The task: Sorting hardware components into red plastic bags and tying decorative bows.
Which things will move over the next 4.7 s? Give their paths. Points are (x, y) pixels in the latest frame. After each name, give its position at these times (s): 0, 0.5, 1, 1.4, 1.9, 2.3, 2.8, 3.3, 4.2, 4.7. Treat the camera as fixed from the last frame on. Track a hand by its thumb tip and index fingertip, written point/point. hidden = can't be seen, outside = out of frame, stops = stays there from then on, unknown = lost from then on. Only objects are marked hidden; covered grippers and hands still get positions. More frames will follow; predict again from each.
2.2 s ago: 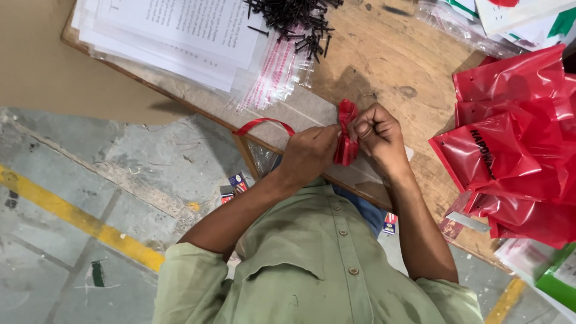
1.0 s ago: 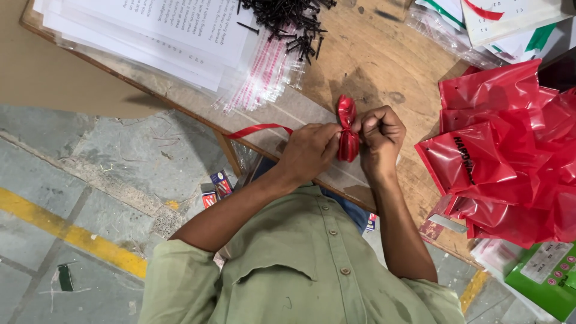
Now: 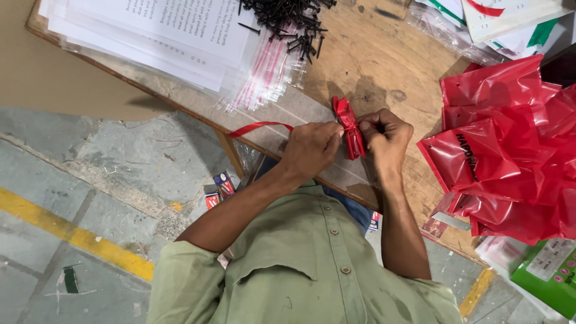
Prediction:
red plastic bag gathered into a bow: (348, 128) (352, 121) (348, 119) (344, 113) (347, 120) (349, 127) (349, 125) (347, 128) (356, 128) (356, 120)
thin red ribbon: (262, 124) (264, 145) (262, 120) (261, 117) (262, 122) (264, 121) (268, 120) (271, 117) (265, 129) (265, 132)
left hand: (339, 133)/(339, 131) (342, 120)/(346, 128) (342, 135)/(348, 128) (341, 130)/(344, 121) (344, 126)/(342, 114) (343, 127)/(342, 117) (342, 128)/(346, 117) (337, 132)/(347, 120) (345, 125)/(347, 126) (345, 129)/(347, 127)
right hand: (366, 125)/(362, 123) (354, 150)/(350, 137) (348, 139)/(346, 139) (356, 140)/(354, 121) (359, 119)/(356, 107) (354, 126)/(351, 112) (349, 115)/(346, 108) (349, 113)/(342, 114) (362, 144)/(364, 130) (355, 138)/(360, 127)

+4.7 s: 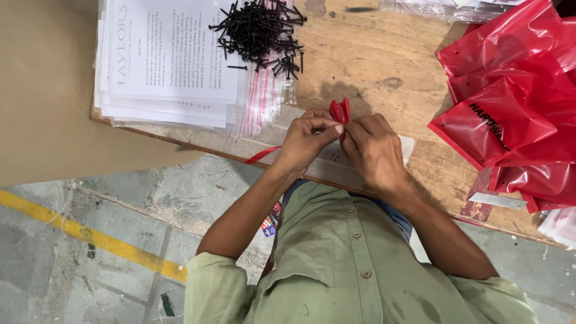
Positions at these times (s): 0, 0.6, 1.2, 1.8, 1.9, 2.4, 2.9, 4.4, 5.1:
red plastic bag gathered into a bow: (342, 121) (341, 122) (344, 129) (345, 125) (345, 126) (419, 22) (430, 10) hidden hidden
thin red ribbon: (264, 153) (264, 152) (264, 154) (267, 153) (267, 156) (377, 98) (371, 99) (382, 144) (394, 135)
silver cutter blade: (498, 201) (498, 201) (498, 201) (498, 201) (498, 201) (498, 201) (498, 201) (345, 175) (352, 198)
left hand: (341, 132)/(343, 129) (337, 129)/(336, 127) (335, 131)/(336, 128) (340, 134)/(339, 131) (341, 134)/(340, 131) (343, 149)/(341, 144) (342, 170)/(341, 155) (352, 235)/(324, 192) (363, 241)/(384, 211)
right hand: (344, 138)/(345, 126) (349, 130)/(352, 122) (354, 135)/(354, 122) (365, 127)/(361, 121) (363, 126)/(361, 120) (424, 51)/(430, 30) (470, 184)/(484, 165) (366, 203)/(361, 200) (371, 226)/(365, 224)

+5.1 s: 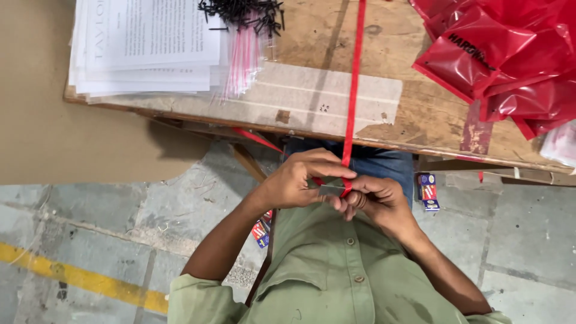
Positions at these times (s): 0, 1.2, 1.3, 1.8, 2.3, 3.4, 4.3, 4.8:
thin red ribbon: (353, 103) (342, 110) (348, 111) (332, 109) (349, 114) outside (375, 23) (375, 23)
silver cutter blade: (333, 186) (416, 151) (398, 155) (380, 167) (402, 98) (398, 127) stops
left hand: (338, 208)/(353, 174) (341, 179)/(332, 176) (342, 181)/(335, 176) (338, 183)/(341, 157) (312, 229)/(323, 166) (304, 200)/(302, 171) (310, 183)/(312, 173) (281, 195)/(292, 184)
right hand: (348, 200)/(342, 199) (412, 154)/(408, 163) (419, 155)/(412, 161) (394, 167)/(394, 171) (421, 118)/(420, 106) outside outside (459, 118)/(464, 99)

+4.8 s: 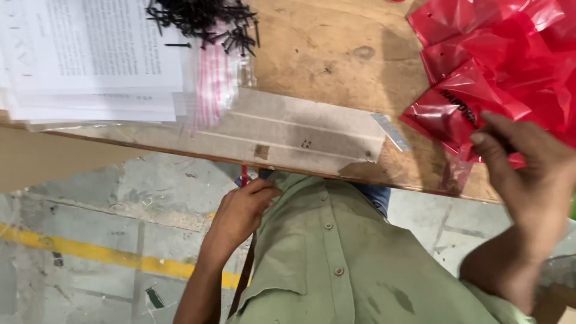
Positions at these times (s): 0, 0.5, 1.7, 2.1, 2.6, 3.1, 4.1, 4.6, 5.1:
handful of black screws: hidden hidden hidden (238, 57) (302, 86) (342, 94) (340, 98) (340, 95) (336, 90)
left hand: (268, 202)/(280, 190) (276, 209)/(301, 192) (320, 196)/(335, 184) (302, 199)/(312, 184) (301, 194)/(310, 179) (336, 128)/(335, 101) (317, 116)/(324, 104) (323, 116)/(329, 97) (316, 124)/(332, 110)
right hand: (474, 139)/(484, 116) (495, 123)/(557, 92) (500, 107)/(517, 88) (250, 91)/(227, 60) (320, 113)/(300, 102) (366, 114)/(374, 86) (378, 101)/(383, 89) (354, 105)/(361, 77) (362, 85)/(366, 57)

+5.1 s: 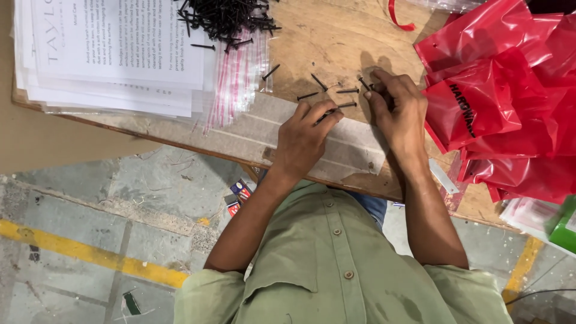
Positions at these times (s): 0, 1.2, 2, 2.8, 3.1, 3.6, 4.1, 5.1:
handful of black screws: (345, 97) (337, 105) (323, 118) (350, 124) (368, 121) (356, 122) (351, 115) (351, 115)
left hand: (322, 126)/(340, 114) (324, 125)/(337, 114) (323, 127)/(313, 98) (338, 132)/(343, 121) (349, 133)/(363, 116) (341, 118)/(342, 92) (328, 108)/(299, 56) (331, 126)/(356, 98)
right hand: (369, 95)/(375, 70) (359, 119)/(349, 95) (389, 125)/(381, 105) (385, 125)/(377, 104) (391, 124)/(405, 84) (354, 133)/(354, 102) (348, 132)/(341, 104) (348, 132)/(349, 104)

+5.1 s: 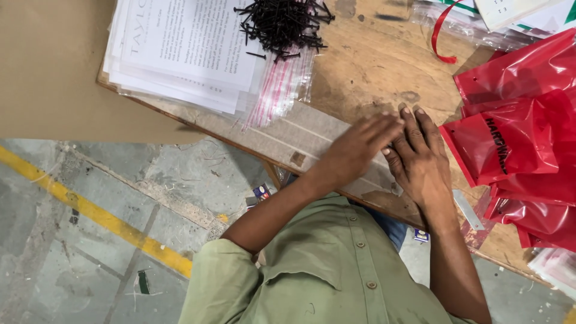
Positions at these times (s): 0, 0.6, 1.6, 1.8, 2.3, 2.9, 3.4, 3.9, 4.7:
handful of black screws: (391, 137) (391, 137) (391, 137) (391, 137) (391, 137) (391, 137) (404, 140) (392, 119) (416, 131)
pinch of black screws: hidden hidden (298, 21) (293, 17) (332, 72) (363, 110) (401, 128) hidden hidden
left hand: (371, 144)/(399, 121) (317, 55)/(326, 42) (318, 26)/(316, 19) (309, 15)/(309, 8) (326, 64)/(336, 65) (363, 110)/(374, 103) (384, 136)/(408, 116) (365, 122)/(377, 104) (377, 136)/(385, 126)
right hand: (387, 150)/(391, 125) (387, 151)/(397, 123) (391, 155)/(401, 128) (392, 155)/(403, 127) (392, 149)/(402, 122) (393, 150)/(420, 112) (392, 160)/(452, 110) (386, 138)/(386, 113) (516, 151)/(540, 150)

